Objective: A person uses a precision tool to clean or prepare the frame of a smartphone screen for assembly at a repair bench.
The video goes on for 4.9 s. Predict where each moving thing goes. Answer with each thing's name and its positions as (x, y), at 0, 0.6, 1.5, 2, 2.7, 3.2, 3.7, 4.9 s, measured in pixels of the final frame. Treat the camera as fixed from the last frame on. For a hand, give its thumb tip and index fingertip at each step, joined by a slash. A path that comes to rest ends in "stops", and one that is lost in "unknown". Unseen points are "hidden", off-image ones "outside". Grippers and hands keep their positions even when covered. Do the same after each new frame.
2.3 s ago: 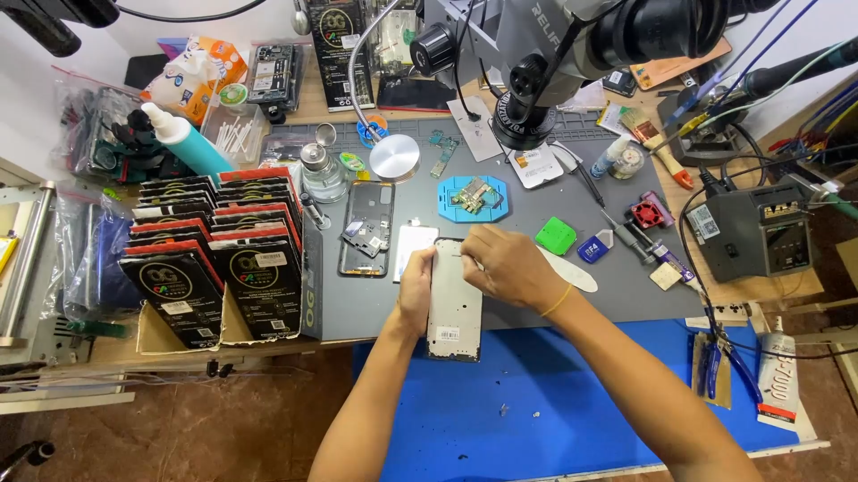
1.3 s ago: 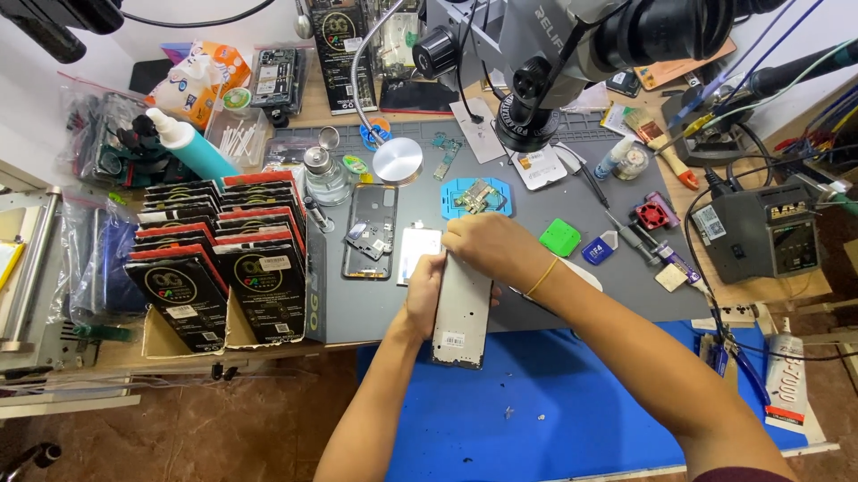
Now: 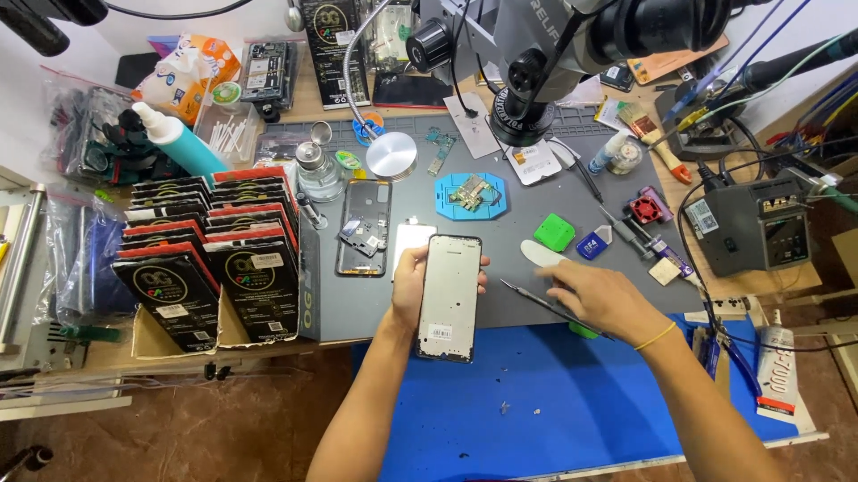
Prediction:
metal precision knife: (550, 307) (550, 307) (550, 248) (531, 252) (532, 252) (522, 257) (532, 255) (518, 255)
left hand: (434, 236)/(477, 245) (424, 240)/(472, 237) (415, 253)/(470, 250) (420, 254)/(469, 253) (424, 256)/(469, 254) (431, 260)/(471, 262) (426, 254)/(476, 267) (439, 249)/(461, 270)
right hand: (546, 289)/(552, 289) (561, 317)/(561, 291) (495, 244)/(502, 233) (487, 247)/(487, 240) (485, 246)/(485, 241) (482, 241)/(481, 236) (483, 248)/(483, 247) (465, 249)/(466, 244)

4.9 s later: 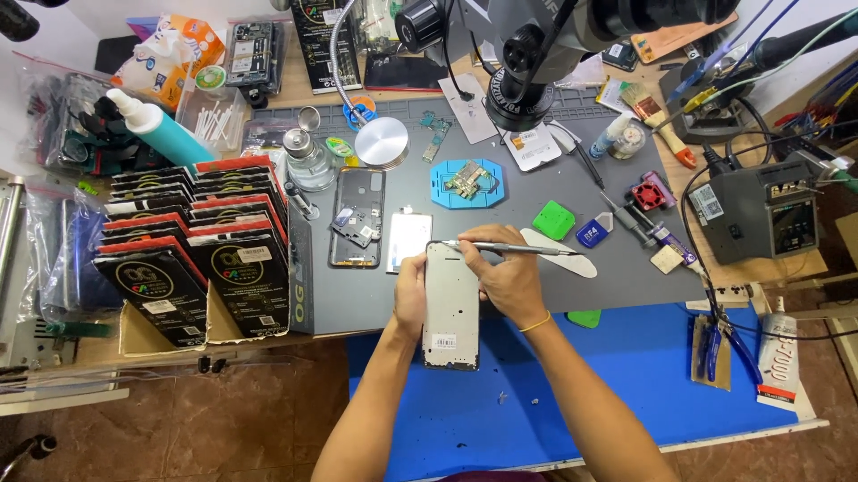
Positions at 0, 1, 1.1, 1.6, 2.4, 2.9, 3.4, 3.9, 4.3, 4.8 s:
metal precision knife: (515, 248) (516, 241) (522, 238) (539, 241) (506, 246) (507, 230) (511, 233) (521, 250) (475, 319) (463, 331)
left hand: (433, 242)/(456, 264) (434, 247)/(464, 262) (433, 248)/(469, 263) (428, 240)/(467, 259) (430, 252)/(457, 266) (448, 246)/(481, 271) (446, 248)/(477, 271) (424, 246)/(466, 259) (412, 253)/(464, 239) (410, 255)/(466, 240)
right hand: (460, 241)/(461, 235) (467, 238)/(470, 236) (477, 235)/(478, 235) (484, 241)/(486, 238) (450, 241)/(452, 235) (460, 239)/(456, 235) (459, 242)/(455, 238) (471, 240)/(471, 230) (443, 295)/(437, 278) (438, 302)/(428, 286)

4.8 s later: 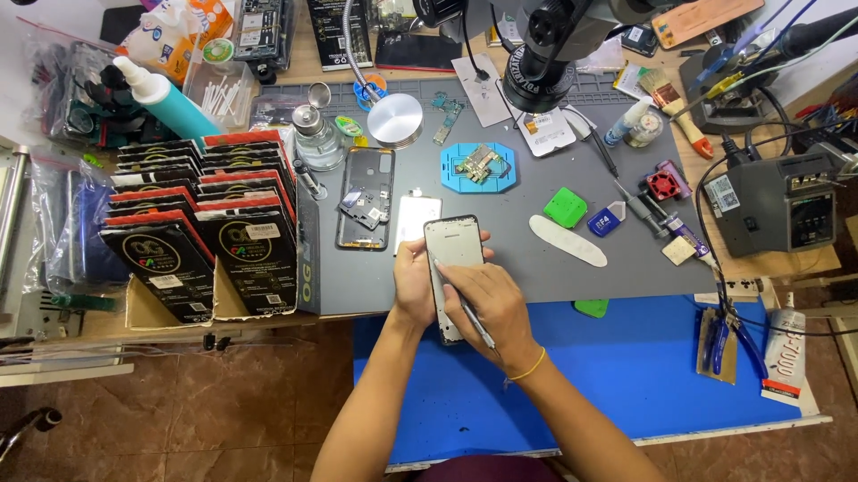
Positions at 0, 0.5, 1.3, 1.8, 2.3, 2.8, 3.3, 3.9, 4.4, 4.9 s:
metal precision knife: (472, 315) (465, 321) (451, 347) (453, 345) (444, 338) (440, 327) (449, 316) (534, 207) (534, 206) (523, 198)
left hand: (419, 238)/(476, 225) (420, 237)/(476, 225) (416, 242)/(478, 230) (416, 240)/(478, 229) (420, 243)/(478, 231) (424, 237)/(480, 231) (421, 233)/(473, 227) (447, 232)/(494, 247) (446, 232)/(497, 242) (456, 229)/(499, 244)
right hand: (447, 285)/(438, 269) (442, 289)/(434, 272) (434, 314)/(426, 277) (433, 313)/(427, 276) (424, 305)/(426, 268) (415, 297)/(426, 257) (423, 295)/(431, 255) (485, 213)/(487, 206) (481, 216)/(483, 211) (477, 213)/(478, 206)

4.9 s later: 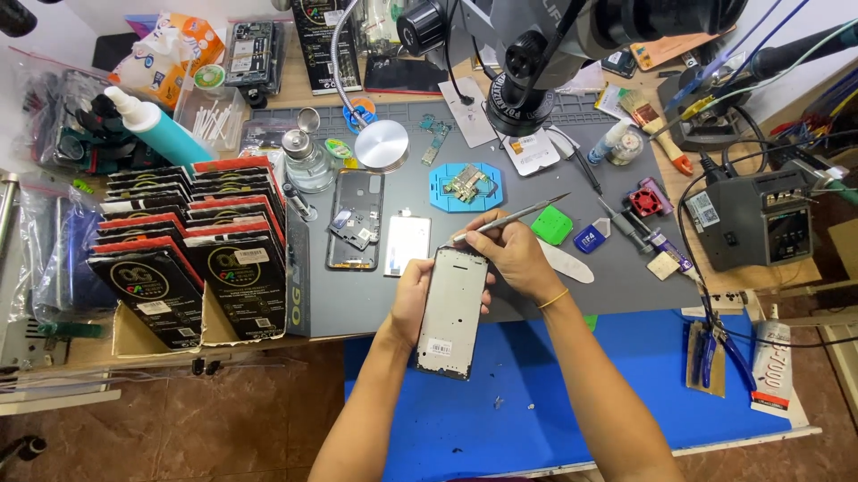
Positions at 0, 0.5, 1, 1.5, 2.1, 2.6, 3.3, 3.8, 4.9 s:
smartphone frame with silver plate: (452, 313) (455, 314) (456, 315) (454, 315) (454, 315) (454, 314) (453, 316) (459, 309) (476, 311)
metal precision knife: (509, 218) (509, 217) (506, 218) (502, 219) (505, 217) (505, 214) (502, 216) (544, 238) (481, 242)
left hand: (445, 250)/(487, 263) (456, 245)/(494, 265) (456, 248)/(493, 262) (454, 250)/(490, 264) (448, 255)/(481, 253) (447, 253)/(483, 253) (447, 255)/(481, 254) (438, 255)/(477, 263) (453, 259)/(472, 245)
right hand: (465, 234)/(466, 226) (468, 233)/(470, 227) (470, 234)/(471, 228) (471, 231)/(473, 225) (467, 232)/(471, 225) (466, 232)/(467, 225) (464, 232)/(465, 226) (508, 241)/(487, 239) (454, 258)/(458, 253)

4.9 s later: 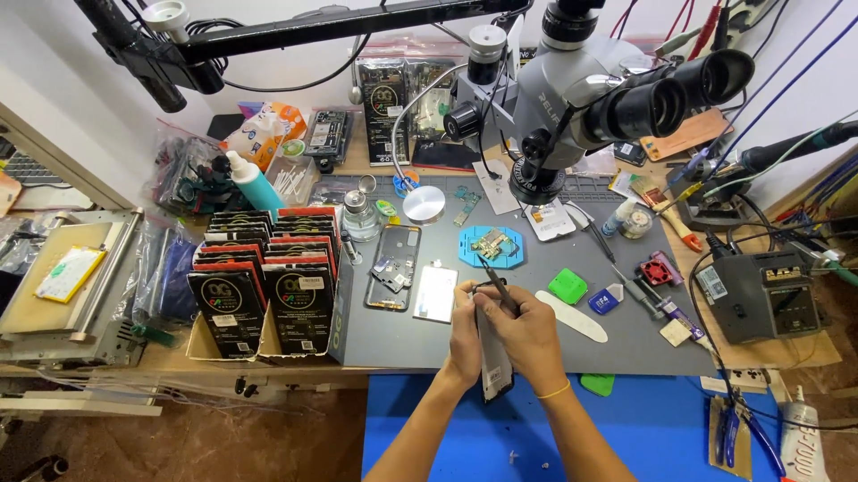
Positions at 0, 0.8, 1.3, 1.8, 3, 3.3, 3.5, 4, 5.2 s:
metal precision knife: (499, 285) (499, 282) (570, 300) (621, 303) (553, 288) (555, 290) (547, 292) stops
left hand: (474, 296)/(491, 287) (481, 295)/(495, 284) (472, 284)/(513, 286) (470, 281)/(505, 291) (476, 283)/(514, 294) (479, 278)/(518, 295) (480, 283)/(515, 300) (486, 278)/(516, 297) (474, 289)/(498, 305)
right hand: (475, 298)/(479, 294) (487, 293)/(488, 293) (562, 313)/(559, 331) (608, 291)/(565, 290) (510, 290)/(511, 284) (518, 284)/(516, 283) (522, 286)/(521, 284) (517, 283)/(516, 282) (506, 292)/(505, 288)

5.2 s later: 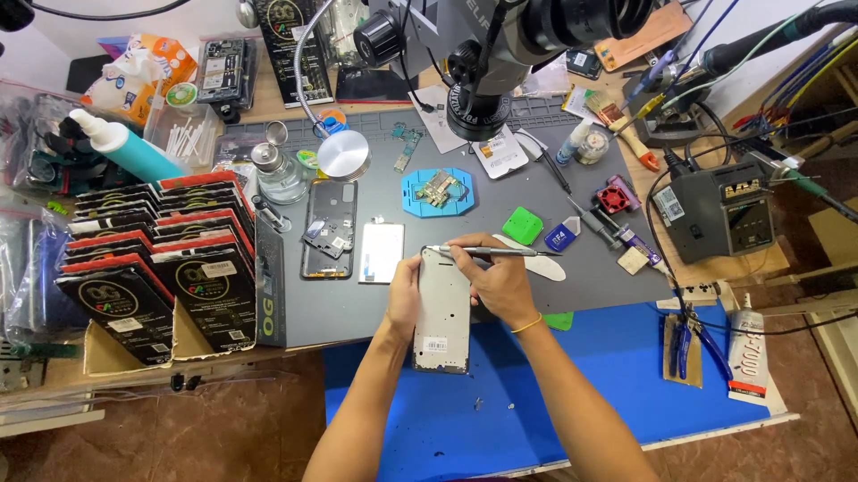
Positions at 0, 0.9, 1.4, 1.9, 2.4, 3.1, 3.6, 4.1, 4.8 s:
metal precision knife: (496, 250) (521, 248) (497, 252) (554, 246) (565, 267) (565, 267) (565, 267) (565, 267) hidden
left hand: (419, 250)/(448, 264) (439, 247)/(463, 264) (436, 247)/(469, 269) (430, 242)/(471, 262) (439, 250)/(469, 265) (432, 243)/(465, 262) (428, 248)/(467, 264) stops
right hand: (454, 250)/(453, 245) (476, 243)/(475, 240) (451, 248)/(451, 241) (553, 251)/(566, 239) (418, 254)/(438, 248) (469, 252)/(475, 250) (435, 256)/(440, 239) (437, 223)/(455, 233) (434, 241)/(448, 242)

